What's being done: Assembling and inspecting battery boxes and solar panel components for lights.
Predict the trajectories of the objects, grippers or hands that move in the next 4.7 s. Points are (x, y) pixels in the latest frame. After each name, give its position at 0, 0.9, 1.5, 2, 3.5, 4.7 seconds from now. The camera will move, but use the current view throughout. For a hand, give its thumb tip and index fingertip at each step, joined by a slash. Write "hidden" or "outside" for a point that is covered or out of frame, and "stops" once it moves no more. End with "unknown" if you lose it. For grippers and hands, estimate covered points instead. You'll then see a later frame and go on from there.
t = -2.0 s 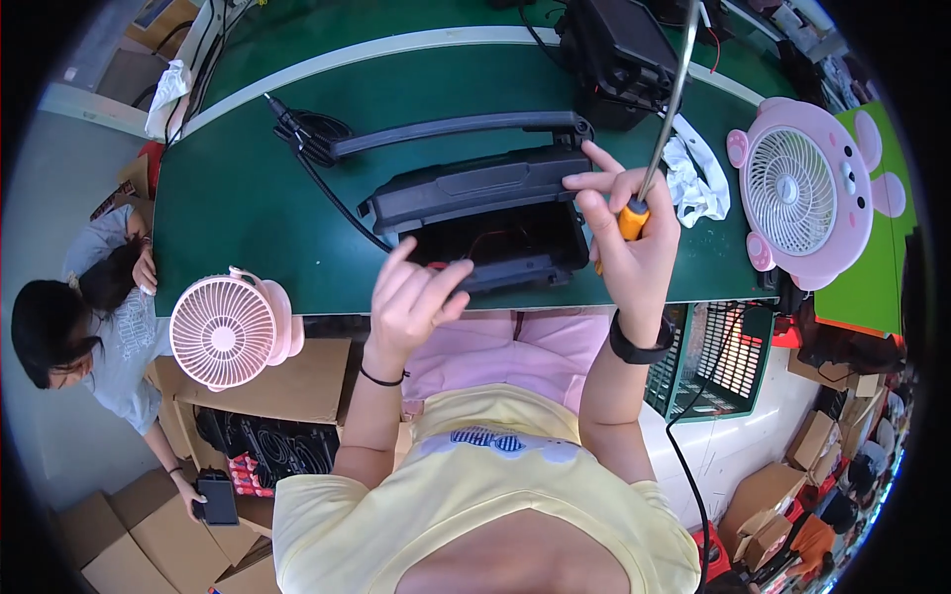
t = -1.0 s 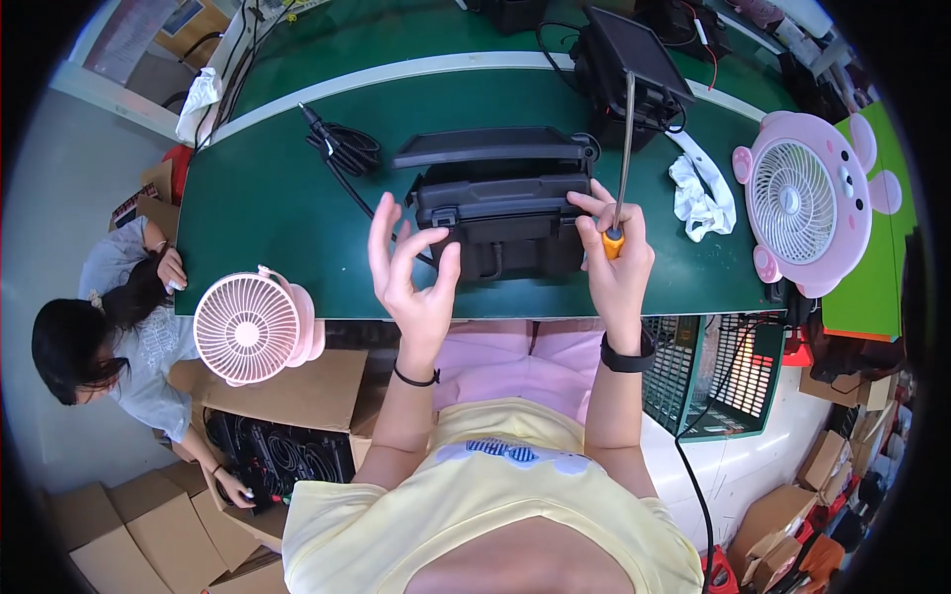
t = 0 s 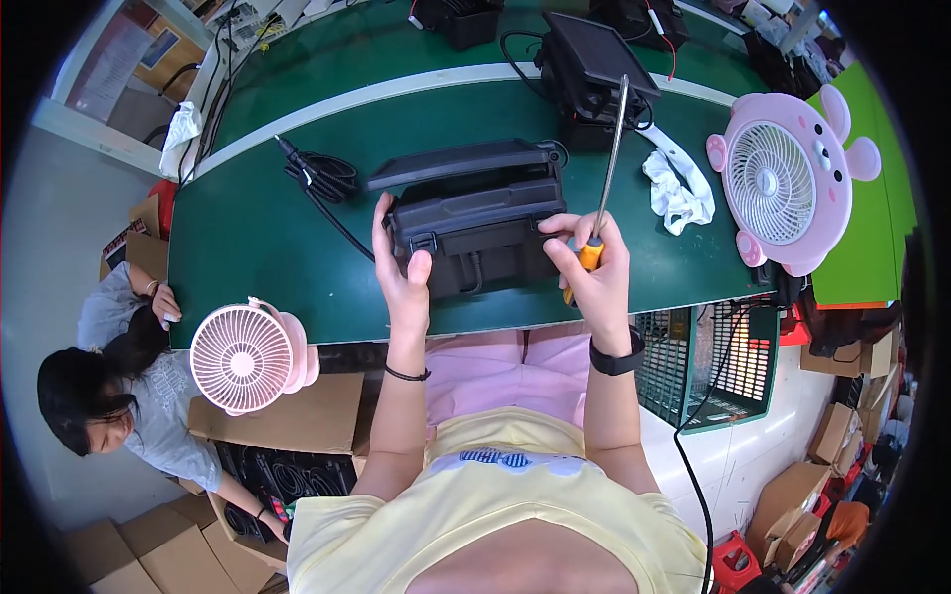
orange-handled screwdriver: (600, 220) (562, 145) (592, 237) (540, 270) (510, 274) (635, 205)
black battery box with solar panel: (473, 220) (464, 194) (467, 195) (475, 179) (467, 179) (493, 241)
left hand: (426, 250)/(384, 194) (416, 208)/(380, 186) (483, 197)/(469, 149) (440, 148)/(444, 145) (430, 155)/(436, 149) (491, 277)/(495, 259)
right hand: (548, 240)/(581, 244) (523, 179)/(559, 182) (584, 282)/(597, 243) (563, 316)/(561, 277) (540, 329)/(527, 285) (582, 221)/(609, 218)

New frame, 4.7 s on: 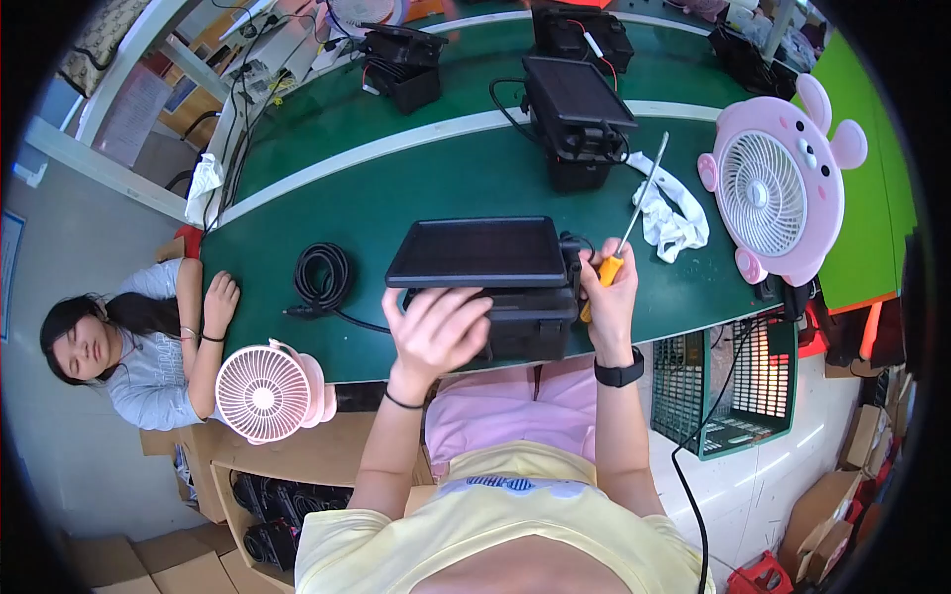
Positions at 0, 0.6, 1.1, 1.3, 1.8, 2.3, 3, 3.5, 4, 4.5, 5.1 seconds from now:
orange-handled screwdriver: (624, 238) (590, 241) (640, 305) (650, 319) (648, 306) (662, 276) (608, 249) (598, 265) stops
black battery box with solar panel: (487, 285) (384, 220) (295, 204) stops
black battery box with solar panel: (403, 67) (403, 67) (403, 67) (396, 58) (436, 92) (539, 291) (496, 261) (485, 253) stops
coiled black cable: hidden hidden hidden hidden (417, 106) (536, 283) (498, 290) (492, 289) (358, 263) (371, 269) (371, 269)
white battery with red wires: hidden hidden hidden hidden (370, 143) (513, 363) (514, 365) (502, 366) (491, 367) (506, 367) (490, 302)
left hand: (487, 319)/(488, 302) (448, 235)/(444, 188) (397, 130)/(386, 95) (396, 113)/(383, 94) (438, 153)/(420, 151) (513, 237)/(502, 220) (448, 263)/(418, 229) (510, 346)/(511, 276) (389, 294)/(362, 247) (477, 358)/(496, 350) (456, 310)/(449, 305)
right hand: (574, 259)/(600, 254) (565, 276)/(578, 268) (599, 310)/(608, 307) (605, 317)/(616, 315) (609, 307)/(619, 305) (612, 299)/(633, 287) (573, 291)/(594, 271) (564, 296)/(583, 279) stops

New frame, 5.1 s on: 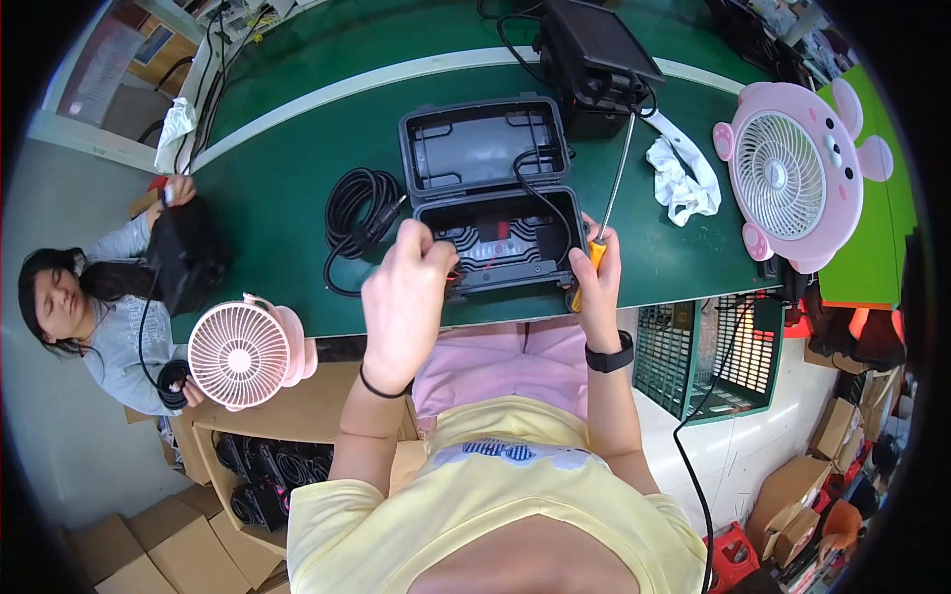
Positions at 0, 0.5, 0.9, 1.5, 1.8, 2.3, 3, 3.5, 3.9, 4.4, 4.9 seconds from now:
orange-handled screwdriver: (605, 223) (603, 217) (614, 131) (615, 102) (613, 100) (645, 129) (638, 160) (620, 163) (624, 170) (620, 199) (622, 173)
black battery box with solar panel: (492, 198) (490, 198) (494, 220) (495, 209) (493, 206) (494, 194) (490, 199) (485, 192) (484, 191) (483, 186) (486, 183)
white battery with red wires: (487, 251) (477, 260) (467, 267) (466, 263) (463, 260) hidden hidden hidden hidden hidden hidden
left hand: (451, 259)/(445, 254) (524, 286)/(528, 227) (499, 306)/(568, 291) (492, 297)/(560, 268) (492, 294)/(568, 279) (504, 291)/(536, 262) (458, 259)/(416, 246) (444, 241)/(423, 228) (450, 228)/(428, 222) (434, 211)/(381, 164) (434, 195)/(385, 158)
right hand: (570, 246)/(587, 234) (570, 247)/(591, 235) (584, 149)/(600, 144) (571, 132)/(593, 120) (571, 131)/(593, 121) (585, 155)/(618, 151) (574, 194)/(611, 191) (567, 197)/(594, 198) (573, 192)/(598, 198) (543, 228)/(578, 229) (552, 186)/(587, 194)

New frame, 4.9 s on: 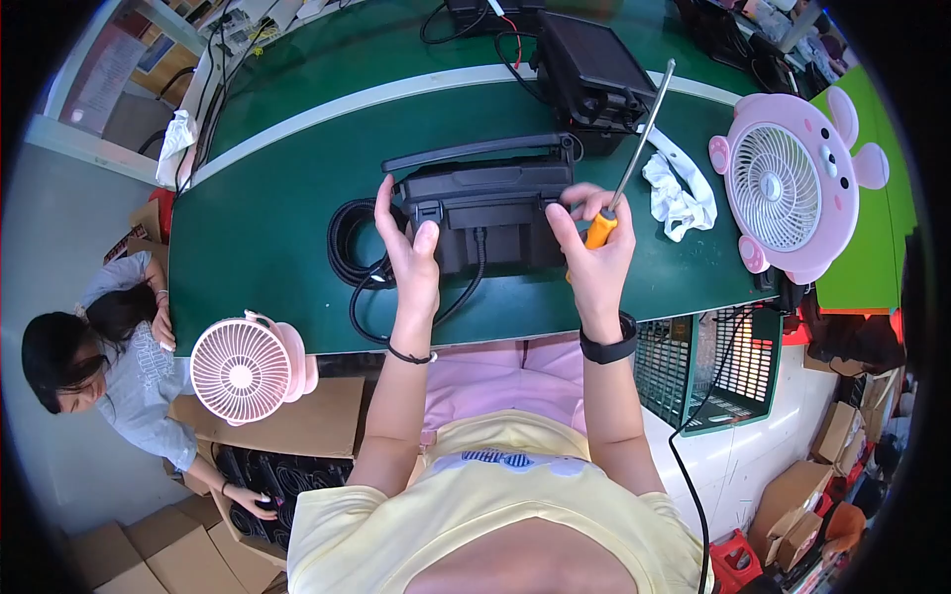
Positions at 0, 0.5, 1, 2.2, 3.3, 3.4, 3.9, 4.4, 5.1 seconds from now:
orange-handled screwdriver: (618, 193) (577, 152) (541, 253) (506, 269) (495, 273) (509, 290) (600, 232) (628, 241) (603, 228)
black battery box with solar panel: (484, 205) (465, 180) (471, 170) hidden (458, 167) (463, 172) (481, 174) (467, 245) (410, 199)
left hand: (433, 216)/(385, 178) (420, 204)/(377, 174) (415, 181)/(389, 138) unknown
right hand: (549, 207)/(584, 214) (533, 181)/(562, 186) (565, 305)/(561, 262) (524, 325)/(523, 279) (514, 329)/(511, 287) (528, 335)/(526, 291) (575, 265)/(589, 257) (570, 244)/(599, 251) (548, 250)/(574, 257)

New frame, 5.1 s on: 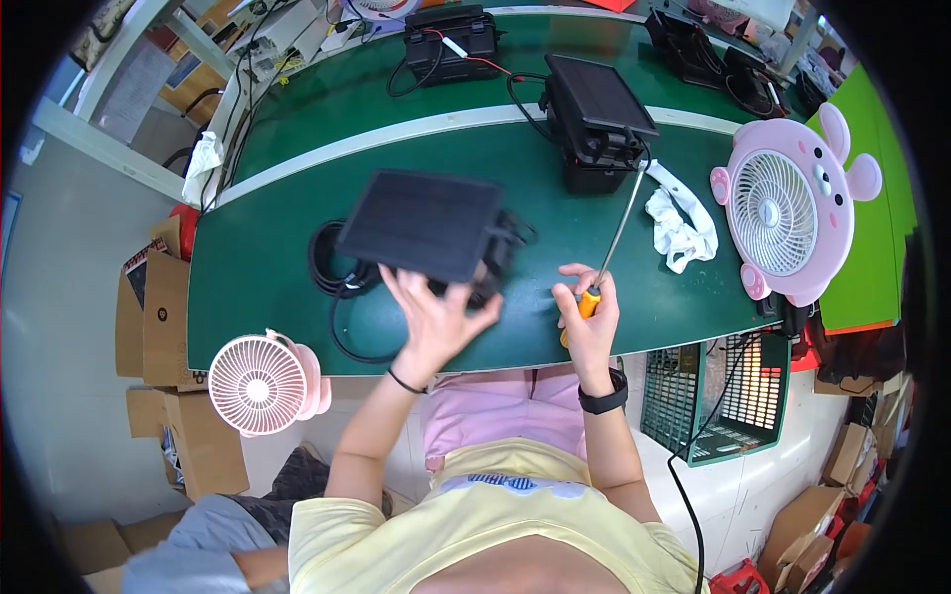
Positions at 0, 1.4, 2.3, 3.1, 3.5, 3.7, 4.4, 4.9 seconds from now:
orange-handled screwdriver: (606, 263) (635, 290) (630, 284) (605, 283) (604, 289) (605, 288) (596, 273) (598, 271)
black battery box with solar panel: (428, 235) (304, 173) stops
black battery box with solar panel: (452, 46) (439, 49) (468, 144) (507, 270) stops
coiled black cable: hidden hidden (481, 142) (537, 290) (385, 250) (355, 246) (355, 228) (355, 228)
white battery with red wires: (455, 48) (453, 63) (482, 223) (493, 310) (498, 349) (498, 349) (506, 343) (454, 298)
left hand: (492, 294)/(472, 265) (439, 97)/(429, 101) (478, 193)/(469, 167) (538, 303)/(545, 243) (405, 256)/(345, 228) (401, 287)/(387, 246) (496, 351)/(497, 345) (430, 314)/(450, 289)
right hand: (555, 285)/(580, 291) (597, 302)/(604, 301) (597, 288)/(604, 287) (570, 315)/(590, 303) (572, 324)/(589, 307) (572, 326)/(588, 307) (571, 308)/(589, 296) (568, 308)/(589, 299)

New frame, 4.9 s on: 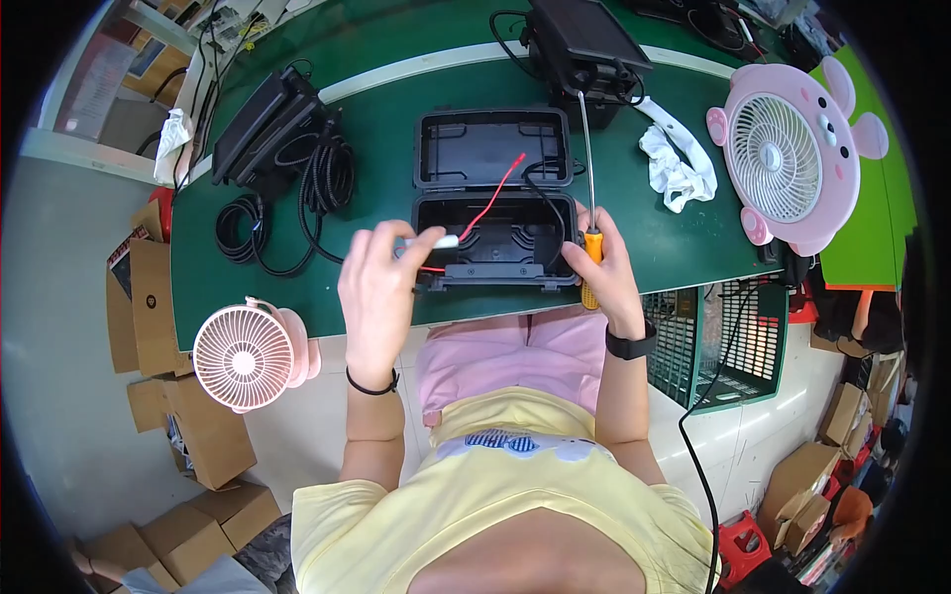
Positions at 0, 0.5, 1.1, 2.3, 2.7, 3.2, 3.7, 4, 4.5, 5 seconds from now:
orange-handled screwdriver: (591, 208) (598, 224) (633, 189) (654, 168) (652, 168) (593, 163) (588, 189) (582, 186) (571, 187) (574, 162)
black battery box with solar panel: (495, 200) (498, 203) (489, 217) (469, 207) (471, 206) (467, 196) stops
white battery with red wires: (437, 242) (458, 258) (481, 274) (452, 259) (451, 265) hidden hidden hidden hidden hidden
left hand: (413, 262)/(432, 233) (542, 261)/(536, 208) (517, 315)/(548, 272) (462, 305)/(446, 263) (460, 299)/(435, 279) (441, 248)/(385, 232) (458, 240)/(398, 210) (445, 224)/(401, 209) (441, 220)/(403, 211) (431, 223)/(401, 218)
right hand: (562, 248)/(583, 239) (561, 266)/(585, 249) (579, 210)/(611, 211) (572, 178)/(602, 192) (570, 179)/(599, 193) (551, 198)/(579, 198) (534, 232)/(560, 195) (530, 226)/(554, 201) (524, 225)/(537, 183) (529, 199)/(548, 186)

